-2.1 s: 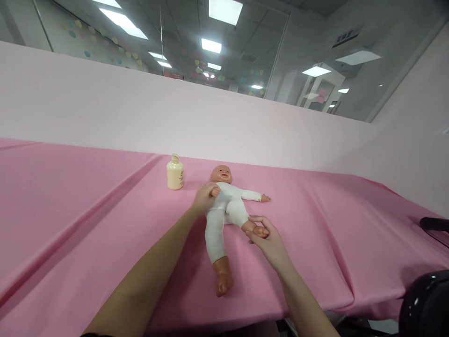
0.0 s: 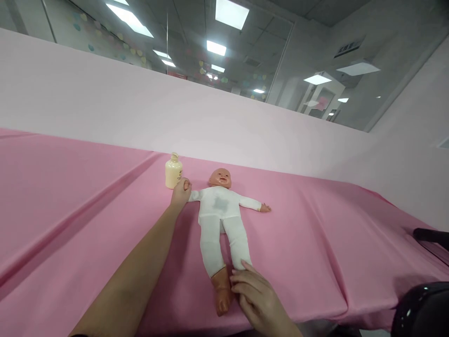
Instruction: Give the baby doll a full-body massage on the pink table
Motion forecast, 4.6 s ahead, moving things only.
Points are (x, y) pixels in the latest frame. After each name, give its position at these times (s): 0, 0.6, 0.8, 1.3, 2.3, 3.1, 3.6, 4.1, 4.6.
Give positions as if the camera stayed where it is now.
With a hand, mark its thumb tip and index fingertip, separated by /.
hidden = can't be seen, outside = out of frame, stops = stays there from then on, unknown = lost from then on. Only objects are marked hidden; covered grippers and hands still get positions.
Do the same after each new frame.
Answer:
left hand: (191, 186)/(191, 185) (226, 198)/(224, 199) (222, 206)/(221, 209) (207, 193)/(203, 197) (221, 208)/(223, 209) (222, 205)/(218, 205) (204, 193)/(202, 197) (221, 211)/(221, 213) (195, 181)/(192, 185)
right hand: (245, 291)/(233, 291) (249, 234)/(242, 237) (241, 232)/(236, 235) (253, 268)/(249, 273) (243, 223)/(240, 223) (249, 265)/(245, 266) (249, 265)/(245, 266) (240, 228)/(238, 228) (248, 259)/(243, 258)

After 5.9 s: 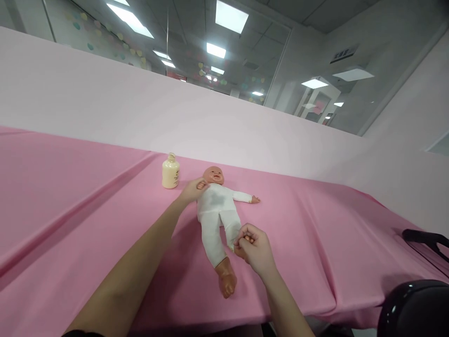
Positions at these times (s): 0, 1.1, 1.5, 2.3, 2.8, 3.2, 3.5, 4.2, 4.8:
right hand: (243, 243)/(241, 241) (234, 225)/(233, 224) (241, 250)/(238, 246) (246, 229)/(245, 227) (239, 236)/(236, 232) (239, 260)/(237, 256) (248, 247)/(246, 245) (238, 241)/(236, 238) (244, 253)/(243, 252)

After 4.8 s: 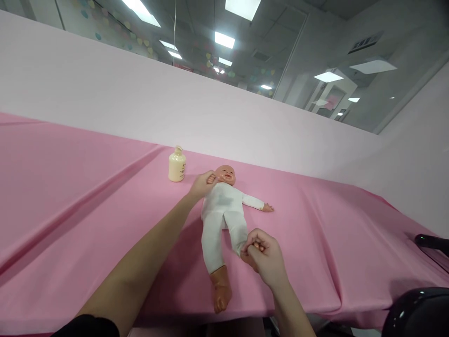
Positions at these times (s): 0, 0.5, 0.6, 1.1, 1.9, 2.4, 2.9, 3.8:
right hand: (250, 249)/(249, 248) (243, 234)/(240, 234) (246, 238)/(242, 239) (245, 254)/(245, 253) (243, 228)/(241, 228) (249, 267)/(245, 269) (249, 224)/(248, 224) (248, 261)/(242, 265)

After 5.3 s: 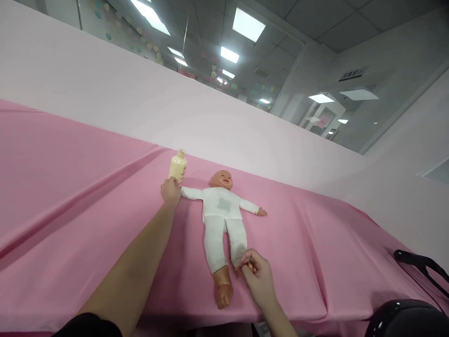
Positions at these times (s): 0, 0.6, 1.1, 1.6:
left hand: (176, 183)/(178, 182) (175, 188)/(176, 183) (199, 223)/(205, 216) (206, 278)/(221, 243)
right hand: (244, 267)/(241, 267) (267, 252)/(258, 254) (247, 214)/(248, 208) (252, 200)/(257, 193)

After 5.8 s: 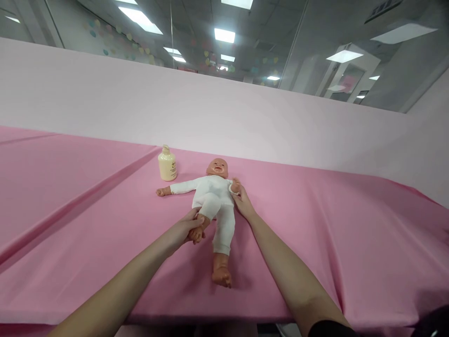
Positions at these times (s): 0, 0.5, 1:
left hand: (206, 216)/(209, 211) (193, 254)/(193, 239) (209, 207)/(209, 207)

